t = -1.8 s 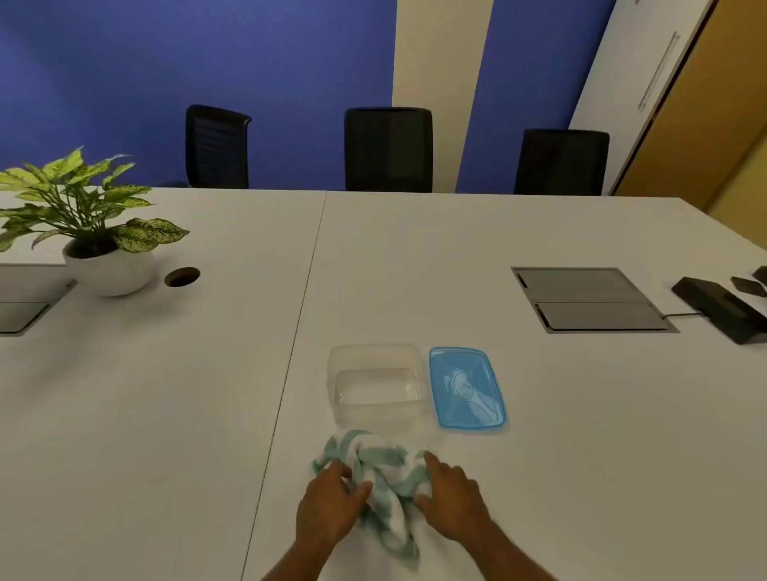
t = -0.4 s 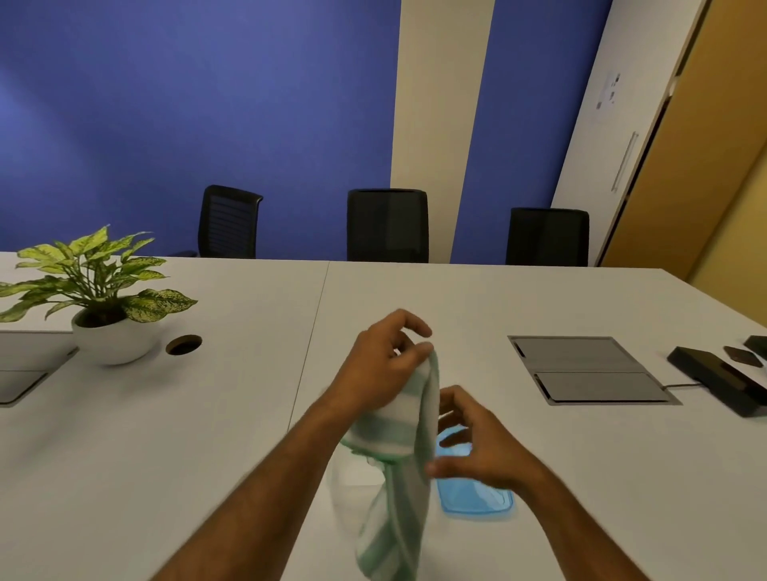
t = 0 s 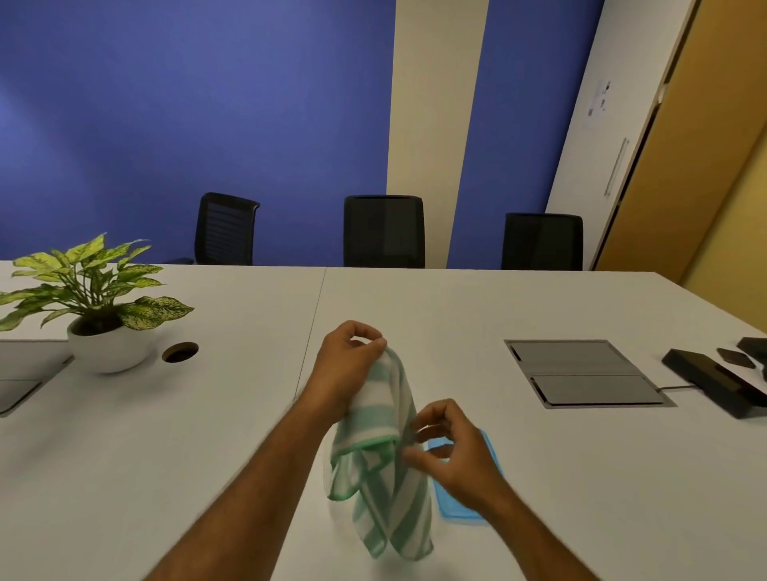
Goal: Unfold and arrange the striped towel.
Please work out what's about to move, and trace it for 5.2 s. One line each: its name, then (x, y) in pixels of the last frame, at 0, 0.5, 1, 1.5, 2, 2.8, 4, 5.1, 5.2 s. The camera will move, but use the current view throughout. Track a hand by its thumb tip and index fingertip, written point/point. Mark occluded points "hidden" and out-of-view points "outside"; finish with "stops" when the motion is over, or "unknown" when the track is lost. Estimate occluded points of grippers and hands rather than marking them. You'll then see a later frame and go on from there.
green and white striped towel: (381, 453) (399, 458) (432, 472) (402, 462) (424, 431) (381, 411) (413, 396) (383, 345) (382, 346)
left hand: (383, 336)/(380, 333) (407, 341)/(376, 336) (403, 381)/(412, 366) (408, 363)/(402, 364) (390, 320)/(398, 315) (298, 305)/(306, 314) (375, 259)/(368, 256) (293, 192)/(292, 199) (282, 192)/(280, 200)
right hand: (401, 451)/(418, 427) (410, 401)/(417, 412) (406, 375)/(408, 393) (410, 361)/(407, 387) (402, 327)/(411, 343) (473, 346)/(477, 352) (396, 264)/(401, 261) (480, 254)/(482, 253) (492, 251)/(493, 249)

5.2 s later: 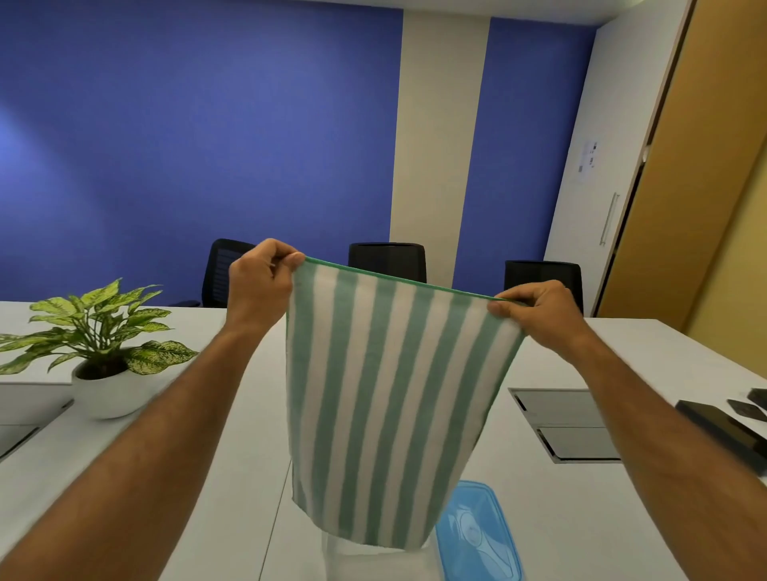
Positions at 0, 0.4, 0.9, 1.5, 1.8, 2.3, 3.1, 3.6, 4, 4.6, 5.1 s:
green and white striped towel: (386, 398) (392, 383) (401, 414) (397, 434) (398, 429) (413, 411) (421, 417) (391, 406) (421, 425) (369, 435) (356, 412)
left hand: (296, 251)/(293, 258) (285, 244)/(285, 262) (349, 259)/(347, 278) (399, 281)/(398, 292) (387, 259)/(411, 290) (395, 311)/(376, 284) (371, 303)/(360, 297) (363, 296)/(353, 268) (432, 311)/(421, 294) (435, 279)/(431, 275) (422, 250)/(414, 250)
right hand: (490, 305)/(492, 303) (513, 286)/(508, 286) (450, 271)/(457, 281) (406, 283)/(402, 292) (395, 287)/(399, 285) (431, 277)/(415, 277) (463, 287)/(451, 288) (452, 281)/(443, 281) (431, 296)/(426, 289) (422, 352)/(435, 347) (395, 433)/(389, 427)

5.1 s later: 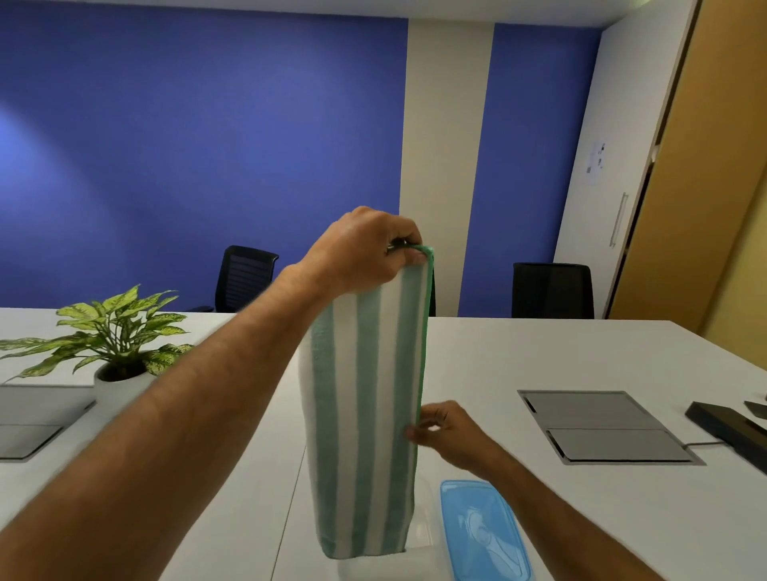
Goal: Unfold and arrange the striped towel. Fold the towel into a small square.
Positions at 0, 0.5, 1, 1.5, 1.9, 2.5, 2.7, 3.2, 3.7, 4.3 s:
green and white striped towel: (363, 407) (355, 372) (347, 381) (350, 397) (350, 447) (360, 446) (371, 432) (381, 437) (388, 450) (394, 457)
left hand: (424, 251)/(416, 252) (393, 198)/(383, 200) (344, 204)/(332, 207) (267, 267)/(257, 270) (235, 331)/(249, 331) (243, 426)/(259, 375) (236, 450)/(254, 381) (235, 462)/(255, 392) (274, 436)/(290, 375) (282, 425)/(299, 365)
right hand: (401, 429)/(396, 424) (400, 522)/(395, 504) (435, 531)/(441, 506) (492, 438)/(489, 439) (487, 440)/(477, 418) (499, 442)/(488, 426) (525, 459)/(503, 420) (542, 462)/(513, 419) (513, 443)/(490, 397) (501, 426)/(480, 400)

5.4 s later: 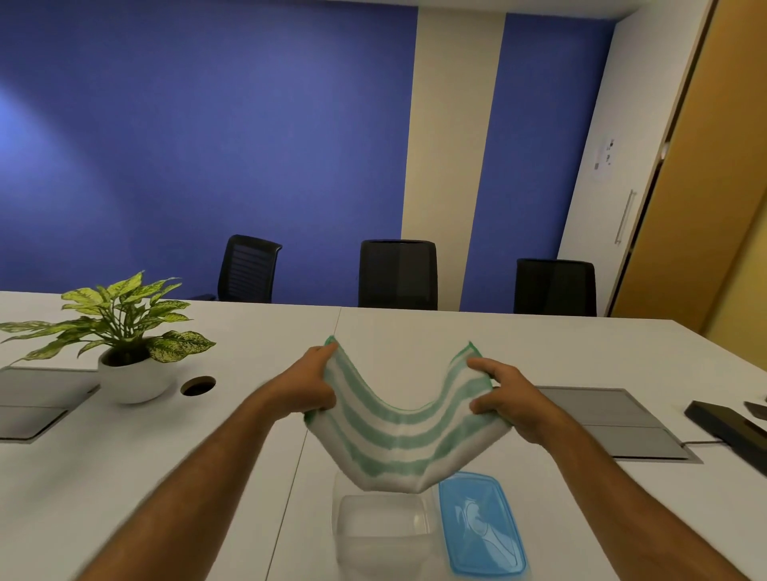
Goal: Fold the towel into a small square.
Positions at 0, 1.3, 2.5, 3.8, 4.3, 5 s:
green and white striped towel: (401, 443) (412, 458) (379, 482) (408, 450) (403, 431) (411, 422)
left hand: (328, 403)/(332, 346) (440, 418)/(408, 340) (405, 424)/(401, 405) (355, 434)/(345, 419) (334, 382)/(328, 382) (361, 444)/(359, 374)
right hand: (473, 411)/(467, 363) (423, 394)/(418, 373) (418, 422)/(408, 402) (487, 403)/(468, 410) (474, 407)/(464, 407) (467, 421)/(458, 391)

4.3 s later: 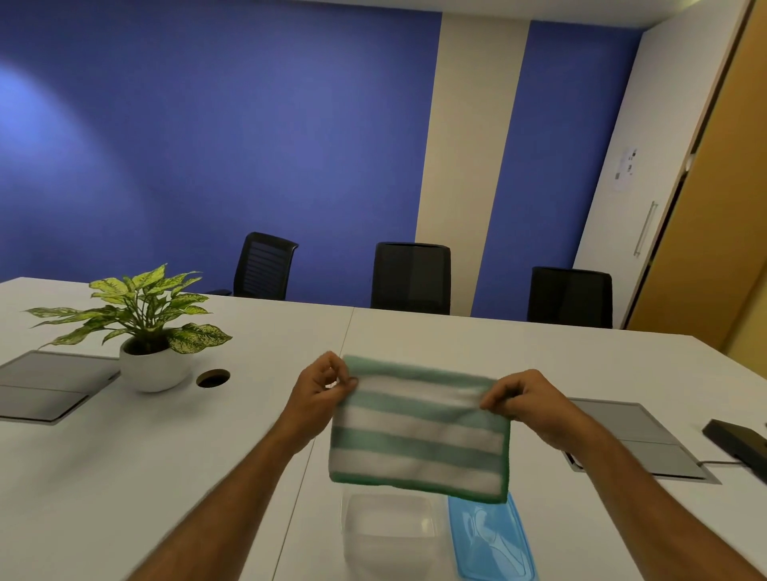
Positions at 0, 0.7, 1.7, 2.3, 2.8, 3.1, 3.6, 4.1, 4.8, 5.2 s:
green and white striped towel: (419, 431) (428, 423) (428, 432) (426, 443) (421, 449) (424, 450) (414, 442) (414, 451) (422, 469) (413, 443)
left hand: (353, 380)/(348, 380) (378, 442)/(377, 374) (374, 449)/(376, 380) (393, 449)/(390, 380) (436, 456)/(416, 378) (428, 457)/(425, 378) (423, 418)/(377, 388) (431, 468)/(413, 403) (399, 486)/(409, 430) (380, 424)/(366, 405)
right hand: (491, 412)/(482, 411) (483, 425)/(475, 395) (489, 467)/(479, 392) (465, 453)/(453, 380) (421, 456)/(425, 378) (400, 429)/(422, 380) (440, 433)/(457, 379) (443, 407)/(462, 386) (440, 417)/(452, 432) (442, 438)/(442, 423)

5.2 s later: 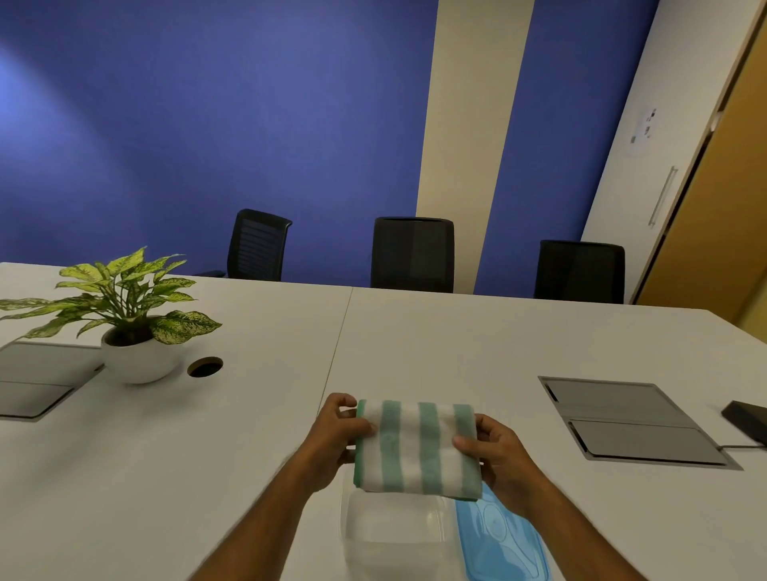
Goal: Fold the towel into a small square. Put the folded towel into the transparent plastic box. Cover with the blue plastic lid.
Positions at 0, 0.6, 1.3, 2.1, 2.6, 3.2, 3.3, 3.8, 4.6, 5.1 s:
green and white striped towel: (417, 449) (411, 460) (399, 495) (397, 511) stops
blue plastic lid: (500, 539) (500, 539) (500, 539) (500, 539) (500, 539) (498, 528) (498, 526) (518, 483) (413, 490) (400, 503)
left hand: (379, 431)/(363, 408) (381, 476)/(381, 437) (378, 514)/(376, 476) (380, 524)/(373, 486) (466, 468)/(450, 445) (528, 506)/(464, 489) (536, 502)/(468, 494) (504, 444)/(487, 459) (375, 457)/(380, 455) (365, 463)/(361, 461)
right hand: (451, 450)/(449, 426) (450, 471)/(438, 442) (436, 508)/(419, 469) (421, 529)/(415, 491) (494, 479)/(488, 458) (540, 546)/(547, 544) (538, 550)/(541, 548) (551, 511)/(551, 489) (447, 482)/(469, 448) (433, 486)/(440, 475)

